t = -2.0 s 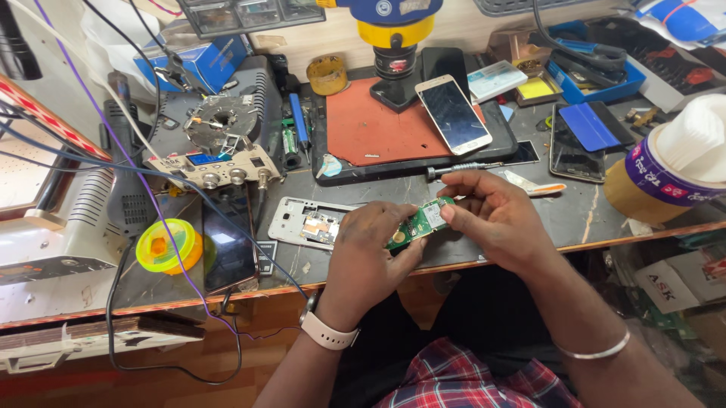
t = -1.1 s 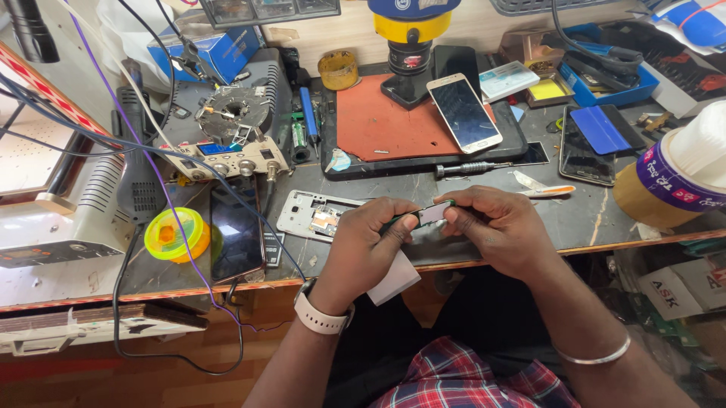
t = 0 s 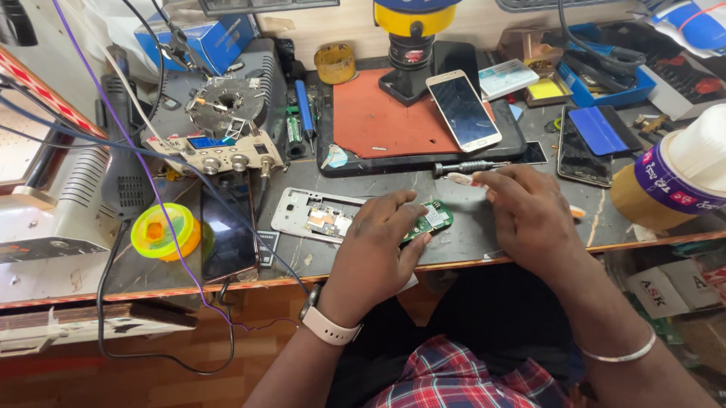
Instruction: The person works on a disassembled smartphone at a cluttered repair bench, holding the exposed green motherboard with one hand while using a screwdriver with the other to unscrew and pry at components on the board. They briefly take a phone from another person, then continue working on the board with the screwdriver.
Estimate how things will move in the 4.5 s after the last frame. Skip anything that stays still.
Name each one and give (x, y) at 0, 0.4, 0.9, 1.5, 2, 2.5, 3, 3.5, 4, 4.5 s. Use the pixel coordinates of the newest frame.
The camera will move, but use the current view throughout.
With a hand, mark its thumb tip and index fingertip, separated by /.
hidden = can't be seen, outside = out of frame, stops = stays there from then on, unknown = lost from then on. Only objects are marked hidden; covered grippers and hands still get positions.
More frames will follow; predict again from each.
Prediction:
green phone motherboard: (425, 221) (415, 231) (400, 245) (410, 241) (407, 246) (412, 237) (413, 237) (413, 243) (415, 249) (414, 250)
orange and white toothbrush: (516, 195) (492, 236) (476, 263) (485, 252) (487, 259) (507, 219) (518, 184) (507, 197) stops
silver precision screwdriver: (466, 168) (466, 168) (466, 168) (466, 168) (466, 168) (466, 168) (466, 168) (458, 193) (455, 194) (489, 241)
left hand: (427, 241)/(424, 214) (422, 249)/(406, 189) (412, 260)/(395, 211) (418, 260)/(401, 221) (417, 259)/(401, 225) (421, 253)/(403, 223) (421, 254)/(402, 224) (420, 261)/(403, 230) (421, 268)/(404, 236) (422, 270)/(403, 240)
right hand: (493, 201)/(474, 178) (462, 238)/(439, 213) (431, 255)/(421, 221) (446, 247)/(427, 210) (443, 249)/(423, 218) (469, 220)/(447, 191) (489, 195)/(482, 182) (466, 194)/(465, 186) (488, 192)/(457, 182) (468, 240)/(485, 231)

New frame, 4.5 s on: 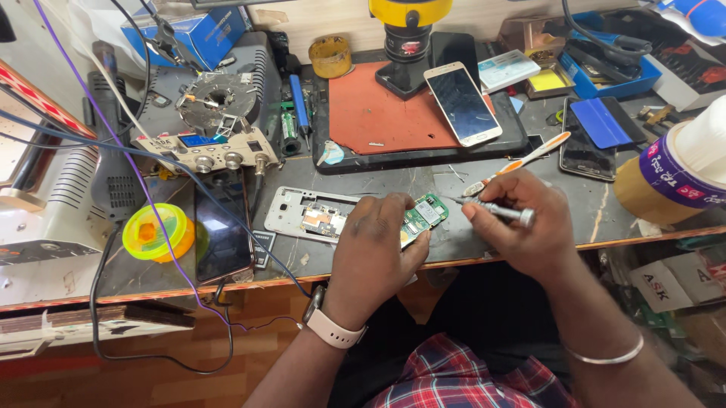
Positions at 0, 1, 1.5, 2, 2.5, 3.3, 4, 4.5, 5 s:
silver precision screwdriver: (493, 209) (466, 229) (469, 230) (465, 224) (465, 222) (464, 225) (463, 225) (463, 228) (461, 231)
left hand: (428, 236)/(409, 206) (421, 236)/(402, 223) (418, 236)/(400, 220) (416, 233)/(402, 219) (417, 234)/(412, 216) stops
right hand: (473, 208)/(489, 199) (448, 230)/(459, 215) (450, 232)/(461, 217) (449, 228)/(451, 205) stops

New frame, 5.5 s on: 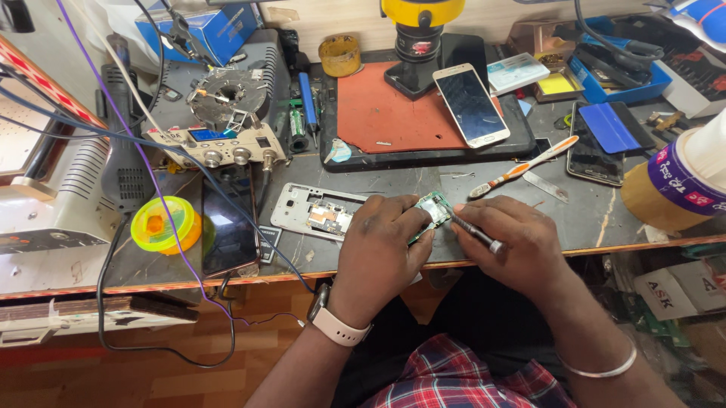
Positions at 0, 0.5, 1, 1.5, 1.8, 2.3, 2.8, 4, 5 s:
silver precision screwdriver: (473, 231) (475, 235) (479, 233) (515, 207) (505, 210) (476, 217) (476, 221) (477, 226) (472, 232)
left hand: (431, 235)/(426, 218) (432, 238)/(425, 219) (431, 238)/(424, 221) (431, 241)/(420, 214) (432, 235)/(417, 189) (432, 226)/(413, 177) (432, 229)/(412, 180) (433, 233)/(412, 184) (430, 234)/(411, 186)
right hand: (460, 227)/(461, 207) (458, 233)/(458, 213) (458, 231)/(462, 211) (499, 219)/(490, 190) (499, 210)/(487, 192) (464, 223)/(462, 199) (464, 226)/(460, 203) (461, 228)/(457, 206) (458, 233)/(452, 211)

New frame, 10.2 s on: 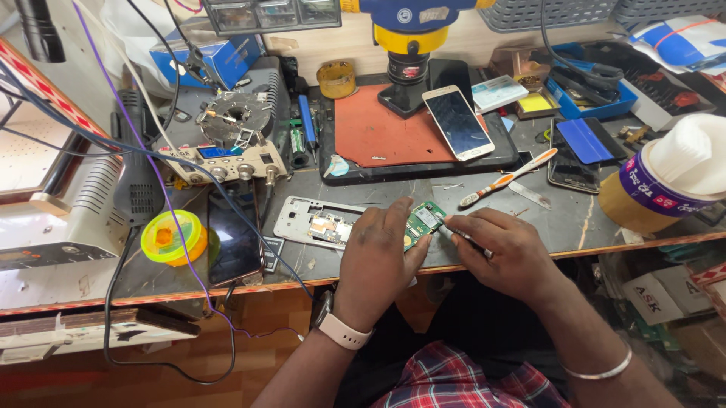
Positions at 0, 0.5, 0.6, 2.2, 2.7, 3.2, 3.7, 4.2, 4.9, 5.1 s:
left hand: (428, 241)/(409, 199) (429, 240)/(409, 198) (428, 242)/(409, 199) (436, 232)/(414, 210) (430, 245)/(420, 234) (432, 237)/(422, 214) (434, 243)/(414, 200) stops

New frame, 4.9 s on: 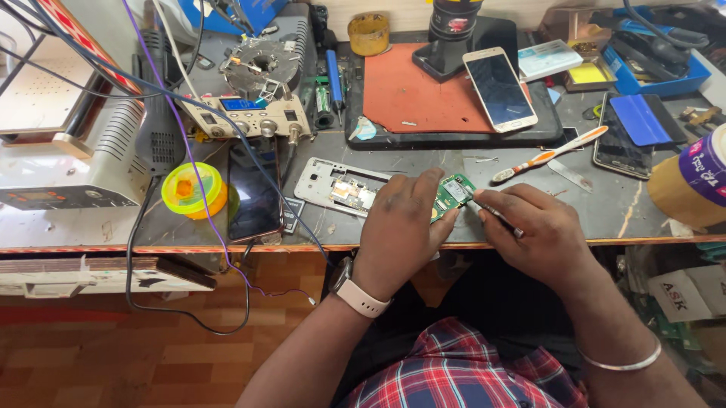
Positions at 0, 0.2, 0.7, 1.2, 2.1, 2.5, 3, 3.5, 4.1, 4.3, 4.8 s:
silver precision screwdriver: (498, 216) (497, 216) (498, 216) (499, 218) (502, 218) (500, 217) (498, 218) (500, 218) (496, 170) (494, 171) (501, 172)
left hand: (456, 216)/(439, 170) (456, 215)/(439, 170) (456, 216)/(439, 171) (455, 216)/(439, 170) (456, 216)/(438, 171) (456, 216)/(439, 171) (456, 216)/(439, 170) (455, 215)/(439, 171) (462, 223)/(440, 160) (467, 237)/(446, 166) (457, 218)/(445, 184)
right hand: (484, 216)/(480, 194) (483, 215)/(480, 192) (483, 215)/(480, 193) (485, 215)/(480, 192) (487, 214)/(484, 191) (485, 215)/(480, 191) (483, 217)/(480, 195) (485, 215)/(481, 194) (487, 209)/(488, 172) (481, 225)/(487, 184) (493, 200)/(494, 184)

